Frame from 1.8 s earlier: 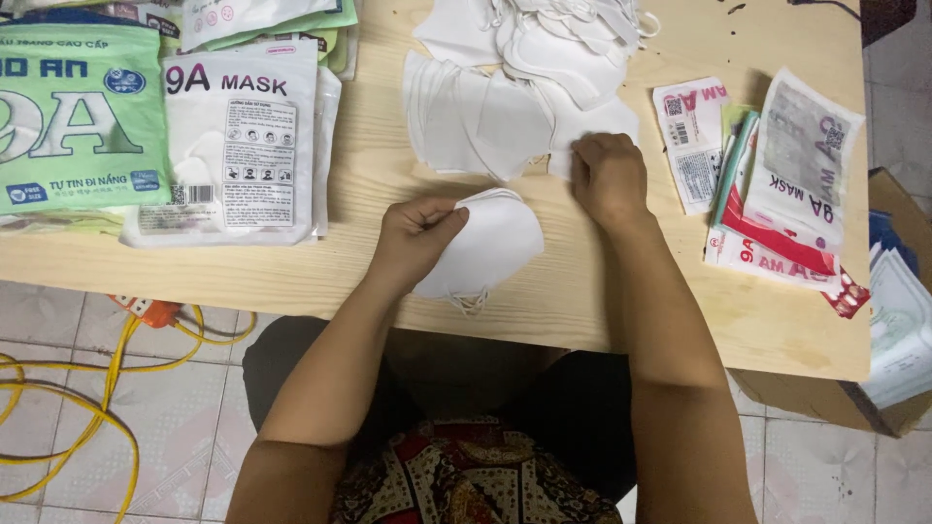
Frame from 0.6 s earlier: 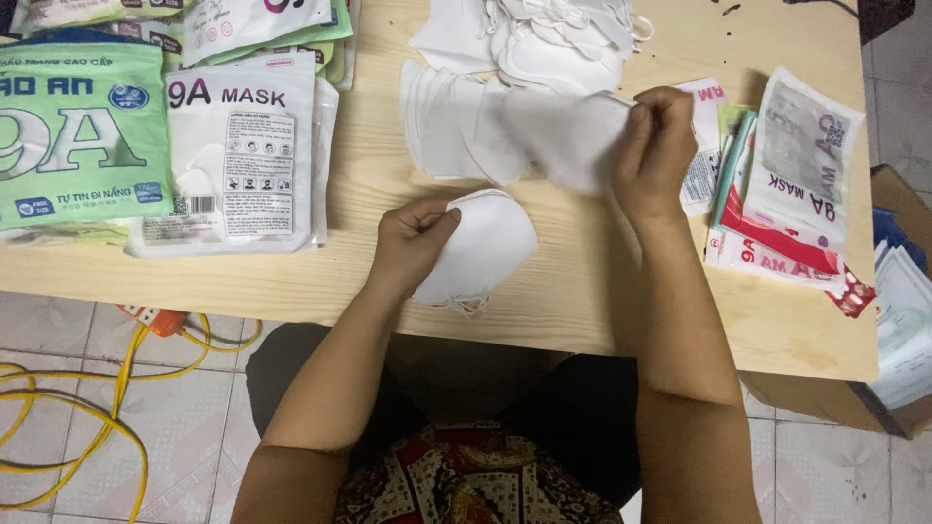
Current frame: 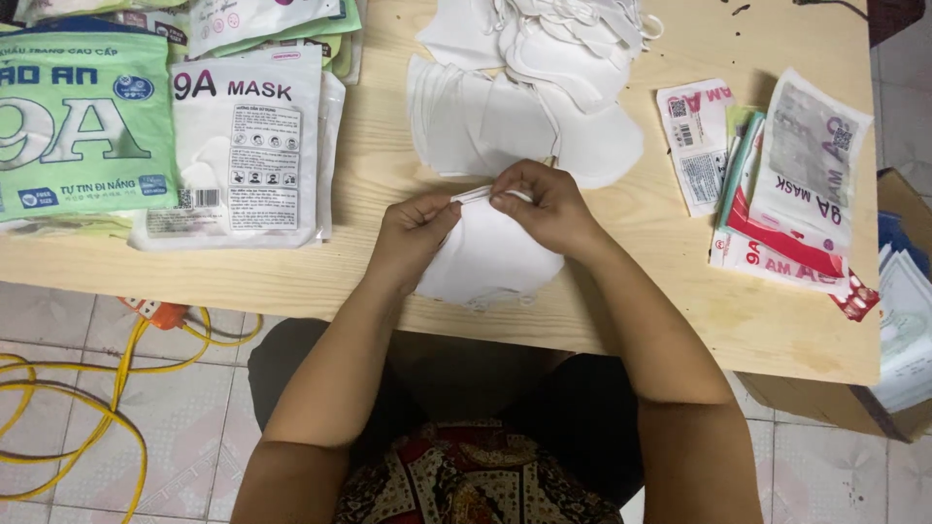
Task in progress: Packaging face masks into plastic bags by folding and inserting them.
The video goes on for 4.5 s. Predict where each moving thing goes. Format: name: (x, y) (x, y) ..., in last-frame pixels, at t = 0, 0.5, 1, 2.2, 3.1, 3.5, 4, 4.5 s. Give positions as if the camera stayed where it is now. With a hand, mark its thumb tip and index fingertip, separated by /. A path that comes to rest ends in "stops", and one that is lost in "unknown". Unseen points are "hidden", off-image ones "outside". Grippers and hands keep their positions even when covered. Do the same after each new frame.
white face mask: (600, 143) (600, 143) (597, 134) (490, 261) (484, 247) stops
right hand: (492, 199)/(492, 185) (489, 193)/(489, 189) (570, 177)/(570, 150) (485, 211)/(486, 199) (577, 169)/(579, 153) (580, 177)/(587, 153) (578, 166)/(578, 157) (662, 112)/(656, 114)

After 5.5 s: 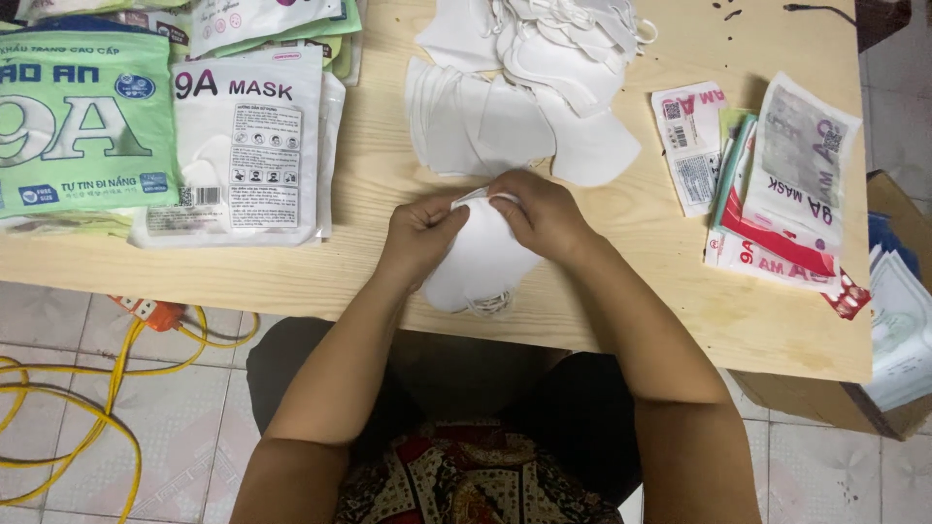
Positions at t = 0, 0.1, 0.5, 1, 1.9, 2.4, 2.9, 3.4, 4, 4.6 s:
stack of white face masks: (481, 253) (475, 249) (468, 260) (501, 218) (490, 240) (492, 208) (456, 250) stops
left hand: (471, 207)/(470, 199) (460, 197)/(463, 192) (449, 205)/(453, 187) (439, 184)/(472, 198) (470, 231)/(478, 220) (450, 195)/(426, 152) (420, 179)/(450, 204) (430, 179)/(464, 208) (436, 173)/(475, 202) (439, 173)/(476, 202)
right hand: (492, 196)/(490, 189) (505, 200)/(489, 183) (496, 259)/(483, 217) (494, 241)/(498, 218) (563, 197)/(556, 167) (511, 222)/(521, 194) (462, 287)/(459, 239) (488, 260)/(483, 212) (475, 270)/(466, 243) (472, 274)/(469, 246)

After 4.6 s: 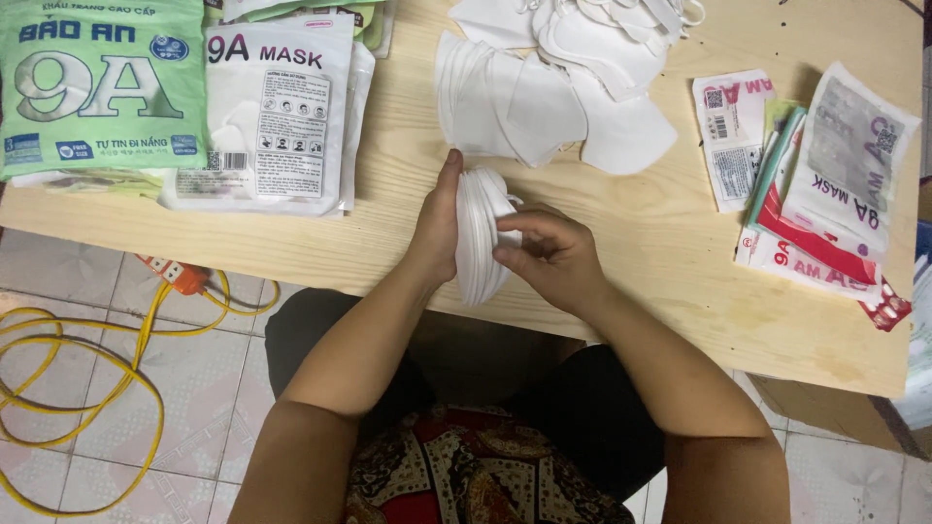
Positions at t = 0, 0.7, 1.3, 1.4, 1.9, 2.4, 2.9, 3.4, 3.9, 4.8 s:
stack of white face masks: (482, 233) (481, 232) (483, 231) (483, 231) (483, 231) (485, 231) (484, 232) (484, 232) (484, 231) (529, 164)
left hand: (468, 148)/(503, 181) (462, 152)/(494, 175) (460, 154)/(491, 174) (460, 153)/(491, 172) (458, 155)/(487, 175) (462, 150)/(492, 173) (462, 155)/(491, 174) (460, 159)/(488, 178) (461, 158)/(493, 179) (453, 166)/(458, 174)
right hand: (494, 254)/(494, 226) (496, 251)/(494, 222) (492, 250)/(493, 220) (494, 246)/(491, 218) (493, 252)/(494, 219) (512, 237)/(504, 197) (500, 243)/(492, 214) (493, 253)/(494, 222) (499, 245)/(491, 218) (571, 183)/(596, 145)

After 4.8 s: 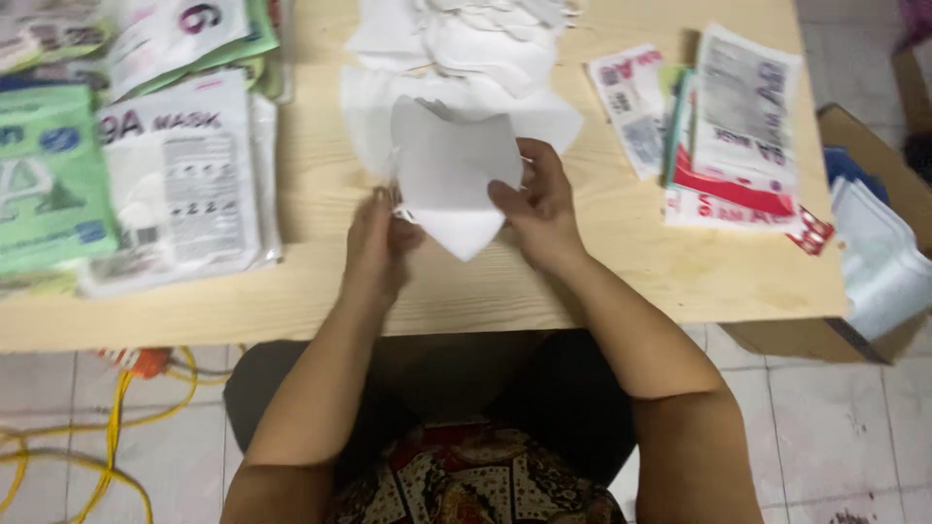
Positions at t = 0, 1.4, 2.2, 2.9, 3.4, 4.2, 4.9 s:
stack of white face masks: (456, 175) (355, 176) (493, 188) (581, 160) (512, 221) (478, 202) (445, 228)
translucent white 9A mask bag: (746, 105) (644, 70) (422, 117) (424, 152) (392, 180) (414, 194) (461, 227)
left hand: (383, 189)/(393, 196) (356, 193)/(347, 151) (481, 265)/(461, 209) (461, 229)/(464, 209) (450, 220)/(449, 193) (467, 234)/(479, 192) (527, 281)/(542, 248)
right hand: (496, 185)/(512, 146) (695, 119)/(685, 123) (527, 198)/(538, 161) (587, 190)/(602, 157) (534, 231)/(534, 195) (500, 219)/(504, 194) (505, 259)/(493, 248)

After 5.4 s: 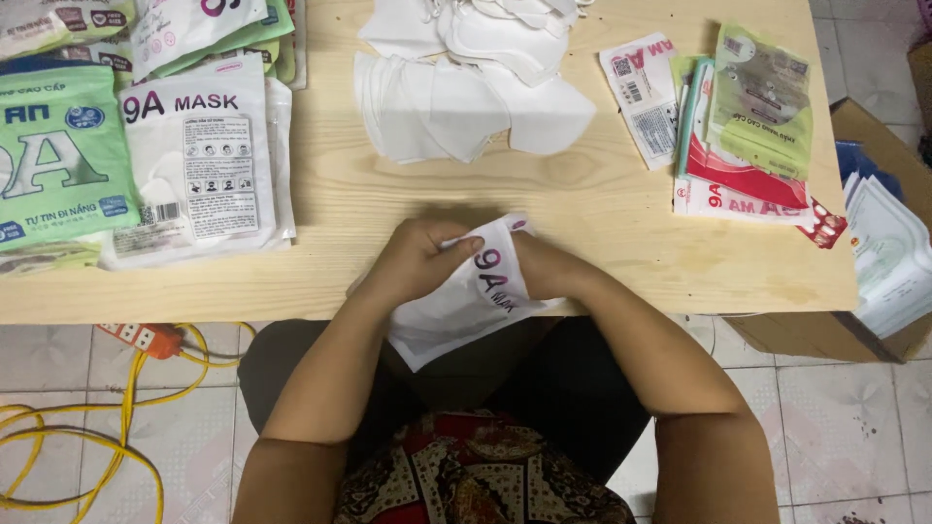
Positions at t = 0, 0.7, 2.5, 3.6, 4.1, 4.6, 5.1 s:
stack of white face masks: (459, 295) (474, 248) outside hidden hidden hidden hidden
translucent white 9A mask bag: (463, 294) (474, 233) outside (49, 20) stops
white face mask: (550, 118) (550, 118) (550, 118) (538, 114) (537, 110) (483, 179) (439, 176)
left hand: (479, 244)/(484, 244) (436, 191)/(434, 187) (198, 194)/(184, 176) (447, 177)/(445, 163) (441, 193)/(443, 170) (445, 188)/(460, 174) (401, 164)/(412, 149)
right hand: (484, 281)/(468, 263) (505, 190)/(516, 169) outside (545, 141)/(584, 84) (562, 121)/(570, 111) (503, 162)/(504, 163) (536, 151)/(537, 142)

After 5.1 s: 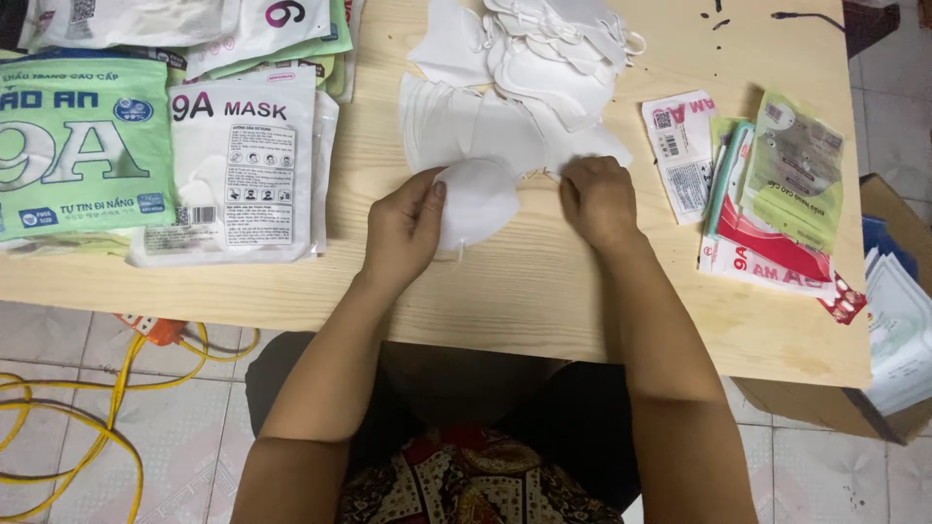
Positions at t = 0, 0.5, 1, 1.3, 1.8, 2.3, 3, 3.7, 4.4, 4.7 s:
white face mask: (475, 201) (473, 194) (458, 173) (463, 265) (477, 265) (468, 201) (454, 184) hidden hidden hidden
white face mask: (590, 147) (589, 147) (560, 211) (505, 250) (490, 259) (468, 199) (453, 181) hidden hidden hidden
white face mask: hidden hidden hidden (587, 154) (587, 154) (598, 134) (602, 139) (494, 263) (414, 176) (418, 169)
left hand: (438, 185)/(450, 170) (441, 184)/(450, 172) (428, 177)/(435, 161) (470, 210)/(485, 208) (476, 221)/(491, 227) (427, 185)/(437, 177) (424, 180)/(433, 173) (473, 221)/(484, 216) (362, 153)/(373, 148) (366, 152)/(378, 150)
right hand: (563, 182)/(565, 173) (558, 183)/(557, 175) (614, 158)/(611, 158) (517, 206)/(512, 198) (501, 207)/(499, 199) (571, 174)/(582, 150) (671, 116)/(671, 109) (502, 208)/(499, 198) (592, 121)/(598, 92) (569, 69)/outside

